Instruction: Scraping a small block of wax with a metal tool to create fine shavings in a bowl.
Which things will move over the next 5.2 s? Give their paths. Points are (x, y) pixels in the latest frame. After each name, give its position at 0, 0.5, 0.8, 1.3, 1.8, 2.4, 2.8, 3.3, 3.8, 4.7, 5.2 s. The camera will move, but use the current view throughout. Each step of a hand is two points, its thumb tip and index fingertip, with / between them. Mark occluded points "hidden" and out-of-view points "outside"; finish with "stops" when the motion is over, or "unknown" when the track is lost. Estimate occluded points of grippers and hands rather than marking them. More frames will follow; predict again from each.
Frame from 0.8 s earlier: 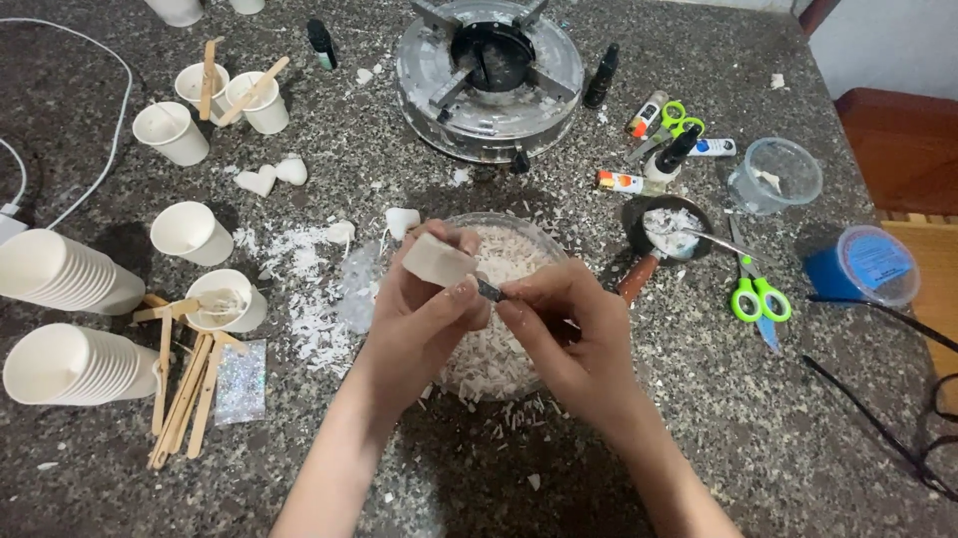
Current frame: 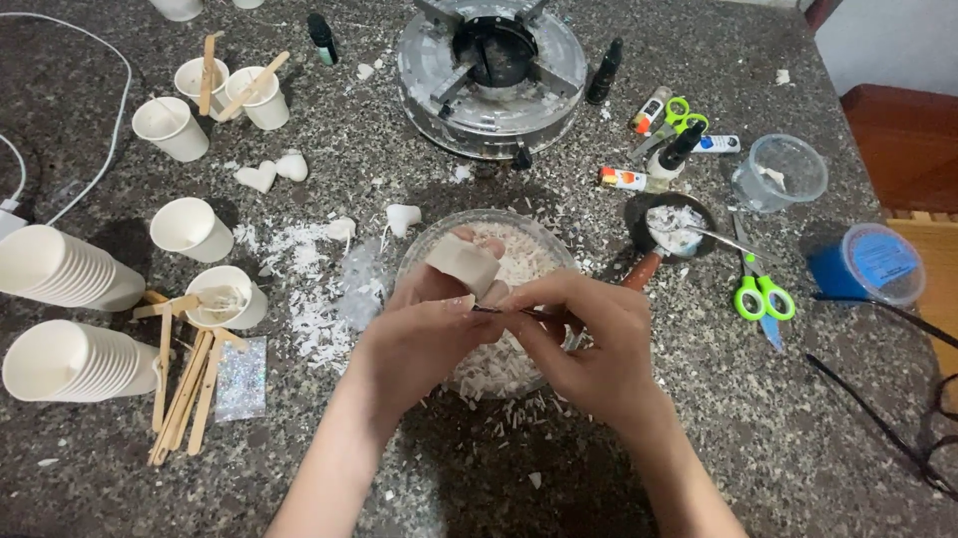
small white wax block: (463, 263) (459, 261) (447, 256) (455, 268) (460, 269) (441, 266) (450, 268) (463, 256) stops
small metal blade: (489, 309) (497, 295) (491, 281) (475, 292) (486, 267) (489, 271) (490, 273) (495, 257) (498, 263) (501, 268) (512, 260)
left hand: (473, 307)/(473, 249) (454, 287)/(480, 234) (413, 244)/(457, 234) (422, 259)/(456, 239) (430, 249)/(487, 257) (443, 262)/(438, 248) (428, 252)/(451, 238) (447, 263)/(478, 225) (452, 264)/(472, 221) (436, 262)/(450, 220) (443, 265)/(469, 235)
right hand: (504, 307)/(499, 301) (515, 292)/(513, 288) (507, 292)/(500, 252) (491, 304)/(477, 253) (504, 275)/(488, 249) (495, 293)/(482, 243) (499, 289)/(485, 250) (504, 281)/(494, 241) (502, 284)/(491, 241) (493, 288)/(482, 231) (503, 271)/(489, 244)

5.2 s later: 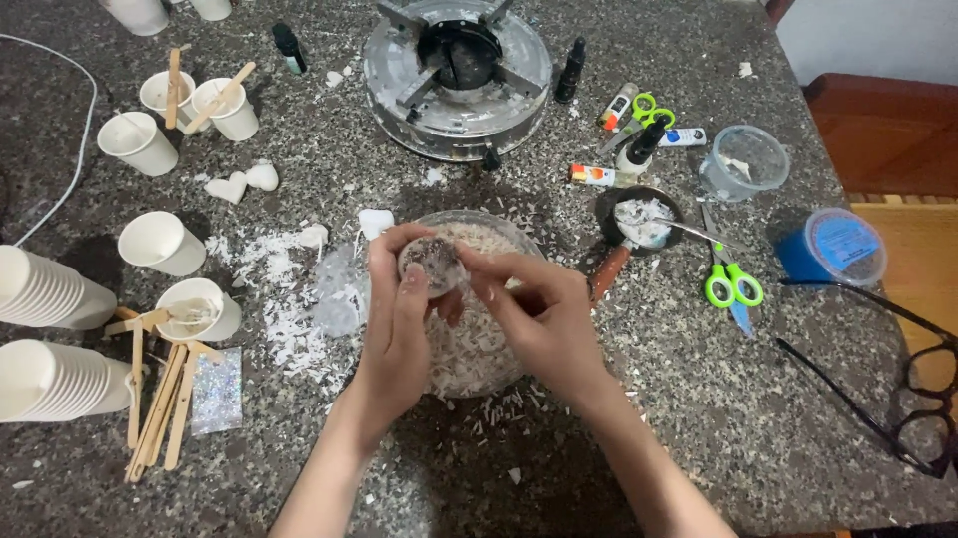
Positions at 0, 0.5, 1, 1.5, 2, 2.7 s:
small white wax block: (430, 265) (443, 242) (449, 240) (453, 246) (464, 252) (451, 248)
small metal blade: (481, 265) (492, 257) (481, 262) (485, 268) (501, 249) (478, 264)
left hand: (411, 273)/(438, 242) (429, 260)/(421, 211) (433, 257)/(444, 213) (441, 258)/(456, 214) (444, 265)/(457, 220) (439, 264)/(452, 213)
right hand: (474, 277)/(458, 250) (505, 259)/(470, 232) (491, 279)/(481, 220) (499, 287)/(487, 235) (507, 275)/(498, 249) (492, 283)/(484, 256)

